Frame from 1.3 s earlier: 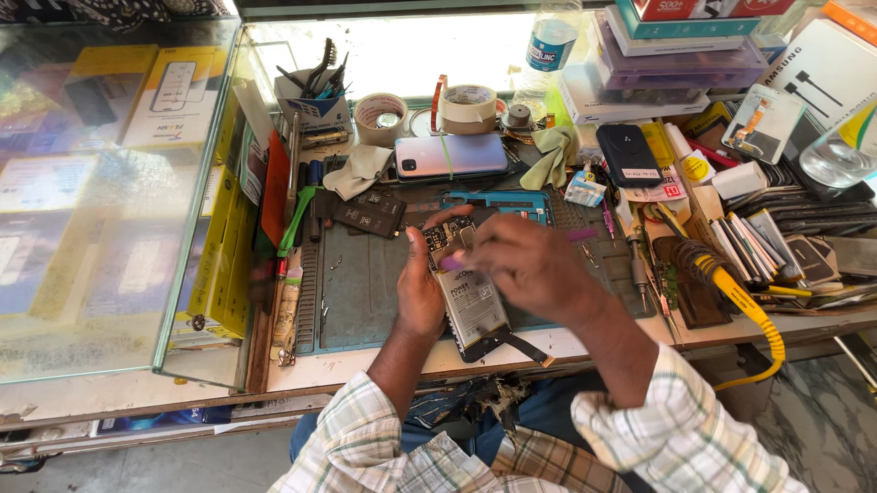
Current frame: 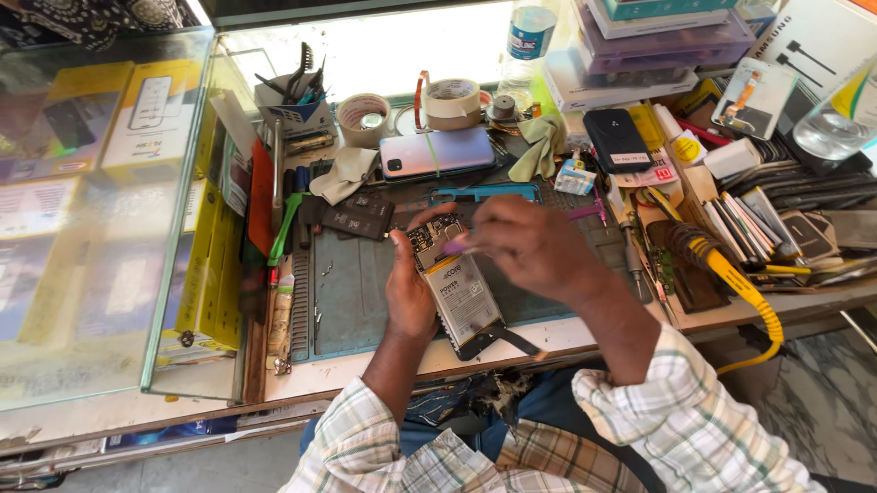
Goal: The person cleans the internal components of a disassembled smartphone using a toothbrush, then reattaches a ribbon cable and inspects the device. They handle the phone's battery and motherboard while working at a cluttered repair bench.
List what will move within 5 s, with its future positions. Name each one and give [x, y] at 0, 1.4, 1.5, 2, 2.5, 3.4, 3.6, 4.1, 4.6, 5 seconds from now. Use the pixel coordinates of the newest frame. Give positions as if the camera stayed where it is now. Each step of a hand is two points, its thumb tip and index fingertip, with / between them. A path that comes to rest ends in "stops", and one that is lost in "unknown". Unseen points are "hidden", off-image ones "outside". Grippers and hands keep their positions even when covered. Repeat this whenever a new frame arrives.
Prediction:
disassembled smartphone with exposed battery: [458, 285] [455, 283] [457, 283] [462, 282] [461, 281] [462, 286] [462, 290] [453, 276] [443, 270] [423, 283]
purple toothbrush: [523, 227] [546, 216] [547, 222] [551, 205] [534, 211] [545, 220] [545, 224] [581, 291] [601, 319] [600, 320]
left hand: [387, 231]/[445, 208] [448, 236]/[446, 201] [447, 235]/[455, 213] [451, 235]/[463, 220] [450, 238]/[464, 236] [449, 240]/[460, 239] [448, 242]/[461, 244] [424, 230]/[432, 207] [429, 223]/[414, 211] [395, 260]/[368, 245]
right hand: [476, 248]/[466, 243] [508, 227]/[503, 205] [511, 233]/[505, 213] [511, 231]/[491, 224] [504, 241]/[482, 234] [495, 244]/[493, 234] [492, 246]/[487, 233] [552, 293]/[542, 261] [573, 314]/[570, 293] [574, 311]/[570, 292]

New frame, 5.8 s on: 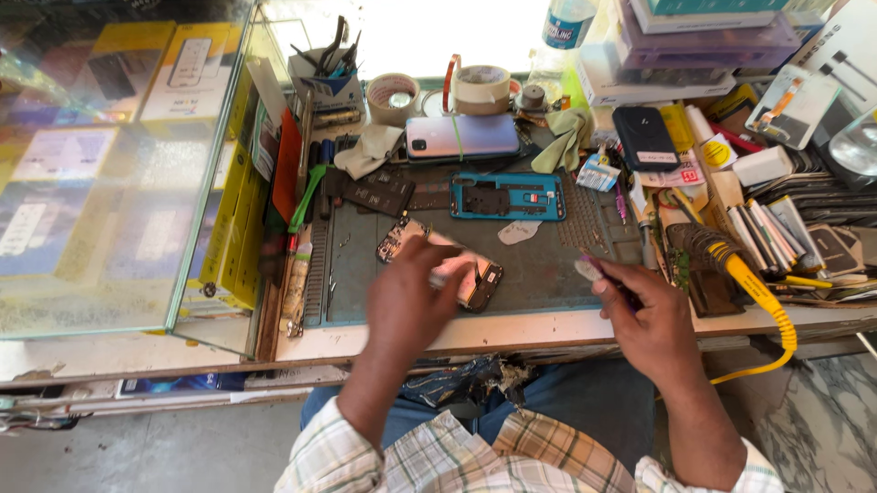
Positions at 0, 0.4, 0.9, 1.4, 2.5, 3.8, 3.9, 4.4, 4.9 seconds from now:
purple toothbrush: [622, 290] [625, 290] [617, 300] [611, 309] [591, 342] [589, 334] [586, 322] stops
left hand: [467, 270]/[457, 254] [522, 299]/[517, 288] [525, 288]/[521, 283] [528, 302]/[522, 300] [513, 325]/[538, 276] [515, 330]/[548, 262] stops
right hand: [596, 285]/[594, 258] [598, 280]/[591, 254] [591, 300]/[586, 278] [581, 314]/[576, 294] [567, 359]/[547, 346] [562, 351]/[553, 343] [559, 335]/[551, 324] [555, 340]/[552, 330] [565, 330]/[555, 321]

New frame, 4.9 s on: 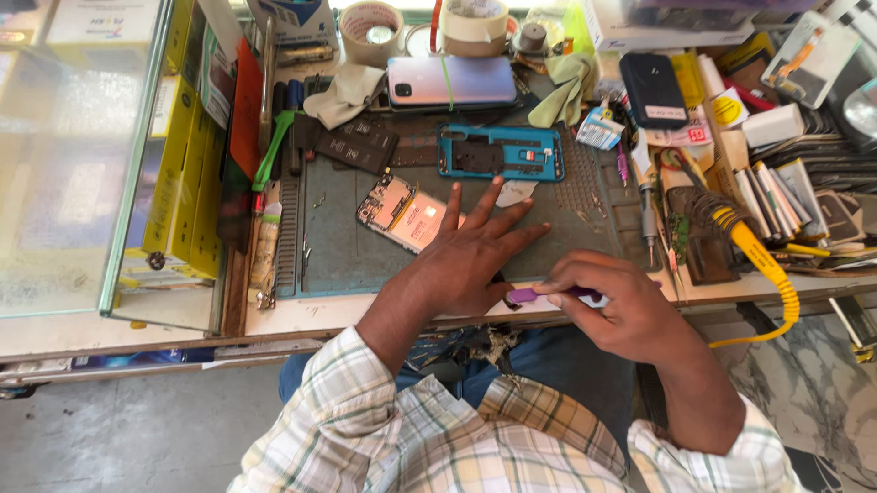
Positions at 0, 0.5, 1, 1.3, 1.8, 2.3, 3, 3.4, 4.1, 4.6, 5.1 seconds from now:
disassembled smartphone with exposed battery: [421, 223] [419, 224] [419, 223] [418, 224] [420, 225] [423, 223] [423, 227] [419, 220] [418, 216] [433, 231] [442, 226]
purple toothbrush: [585, 290] [584, 293] [586, 295] [583, 293] [585, 295] [587, 302] [579, 323] [570, 312] [559, 302] [561, 296] [539, 299]
left hand: [504, 297]/[546, 225] [503, 298]/[542, 225] [505, 297]/[543, 226] [503, 298]/[543, 225] [504, 299]/[545, 226] [506, 300]/[546, 225] [512, 285]/[522, 276] [511, 280]/[525, 256] [513, 272]/[522, 248] [435, 240]/[363, 192] [455, 229]/[392, 165]
right hand: [560, 301]/[549, 291] [558, 309]/[551, 300] [557, 308]/[555, 302] [550, 307]/[547, 298] [550, 307]/[553, 298] [554, 317]/[556, 307] [518, 315]/[525, 291] [518, 287]/[535, 260] [514, 280]/[535, 256] [505, 279]/[529, 248] [478, 308]/[505, 250]

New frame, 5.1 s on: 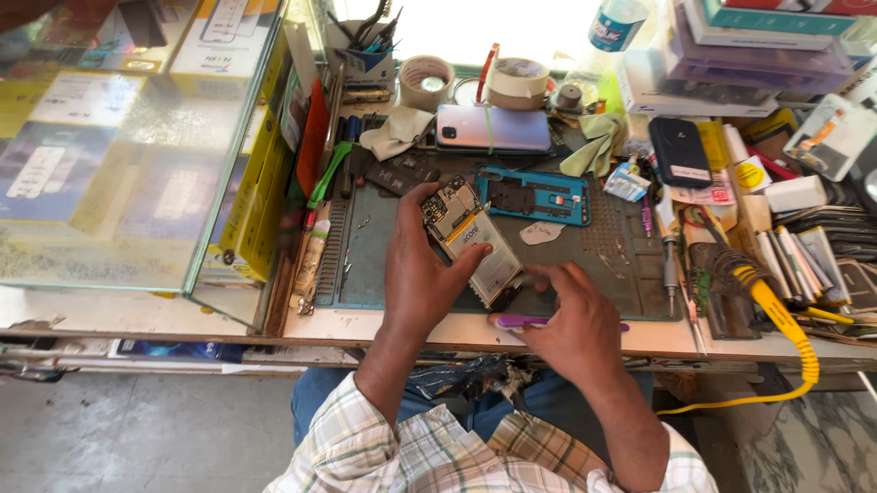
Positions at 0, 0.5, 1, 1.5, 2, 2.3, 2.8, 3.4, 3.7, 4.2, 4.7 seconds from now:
disassembled smartphone with exposed battery: [474, 244] [474, 295] [511, 337] [518, 345] [517, 345] [522, 344] [510, 347] [513, 348] [506, 346] [508, 348] [518, 356]
purple toothbrush: [559, 323] [615, 380] [616, 313] [604, 319] [616, 314] [607, 326] [623, 278] [610, 282] [585, 281] [587, 275] [596, 273]
left hand: [486, 248]/[433, 183] [484, 298]/[499, 237] [518, 345]/[543, 284] [523, 353]/[548, 301] [524, 354]/[545, 308] [529, 344]/[550, 306] [506, 339]/[544, 291] [516, 336]/[545, 287] [522, 337]/[514, 272] [523, 340]/[503, 290] [531, 353]/[544, 305]
right hand: [498, 326]/[530, 273] [563, 424]/[545, 326] [591, 321]/[595, 308] [579, 325]/[596, 320] [583, 317]/[598, 309] [571, 325]/[589, 320] [604, 284]/[601, 271] [585, 286]/[579, 277] [560, 286]/[553, 280] [565, 286]/[557, 277] [580, 279]/[571, 267]

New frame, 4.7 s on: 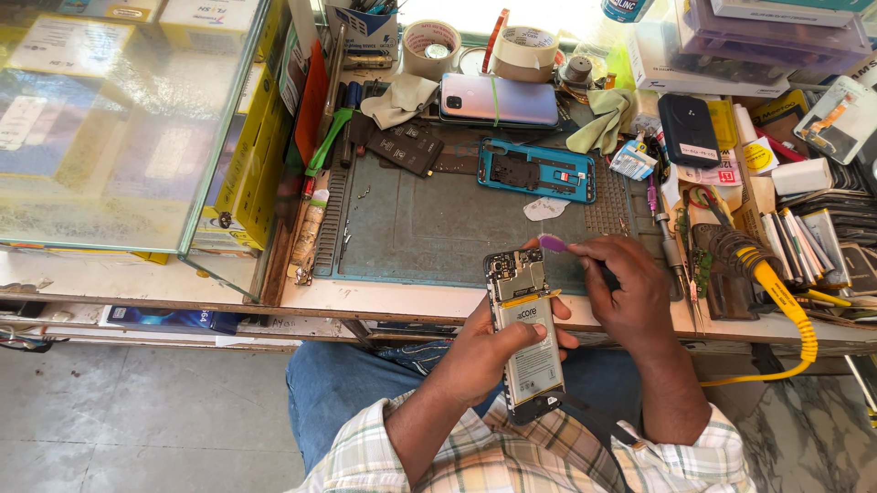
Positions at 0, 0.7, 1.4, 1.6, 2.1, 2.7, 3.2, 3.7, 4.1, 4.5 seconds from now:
disassembled smartphone with exposed battery: [525, 333] [510, 317] [522, 316] [517, 316] [520, 320] [521, 320] [519, 320] [516, 316] [519, 319] [524, 321]
left hand: [537, 329]/[551, 285] [498, 286]/[525, 246] [515, 296]/[523, 260] [510, 295]/[517, 264] [520, 300]/[529, 269] [527, 308]/[533, 270] [521, 302]/[521, 270] [525, 306]/[519, 270] [527, 302]/[526, 268] [528, 310]/[528, 283]
right hand: [586, 261]/[578, 249] [556, 394]/[553, 315] [538, 366]/[544, 316] [536, 371]/[543, 319] [531, 367]/[542, 329] [532, 371]/[544, 330] [527, 368]/[539, 327] [530, 358]/[536, 320] [530, 337]/[533, 318] [530, 340]/[542, 326]

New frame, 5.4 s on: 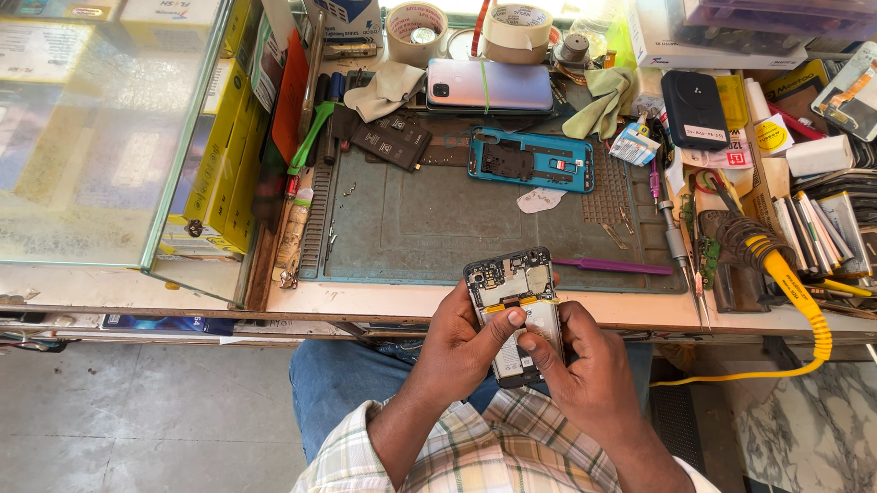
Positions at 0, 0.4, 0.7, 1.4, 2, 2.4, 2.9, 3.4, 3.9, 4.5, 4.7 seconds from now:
disassembled smartphone with exposed battery: [517, 318] [517, 317] [517, 320] [516, 321] [509, 322] [510, 322] [514, 329] [516, 336] stops
left hand: [520, 311]/[521, 283] [519, 315]/[517, 278] [520, 313]/[520, 280] [517, 301]/[524, 284] [509, 304]/[512, 282] [510, 304]/[514, 286] [510, 306]/[516, 286] [512, 311]/[518, 286] [512, 311]/[518, 291] [519, 317]/[525, 300] [519, 319]/[525, 302]
right hand: [524, 337]/[538, 326] [524, 337]/[538, 322] [524, 338]/[537, 325] [525, 338]/[536, 327] [519, 345]/[535, 338] [520, 343]/[536, 337] [572, 309]/[562, 305] [556, 322]/[556, 312] [559, 320]/[549, 317] [544, 325]/[544, 312] [543, 324]/[544, 314]

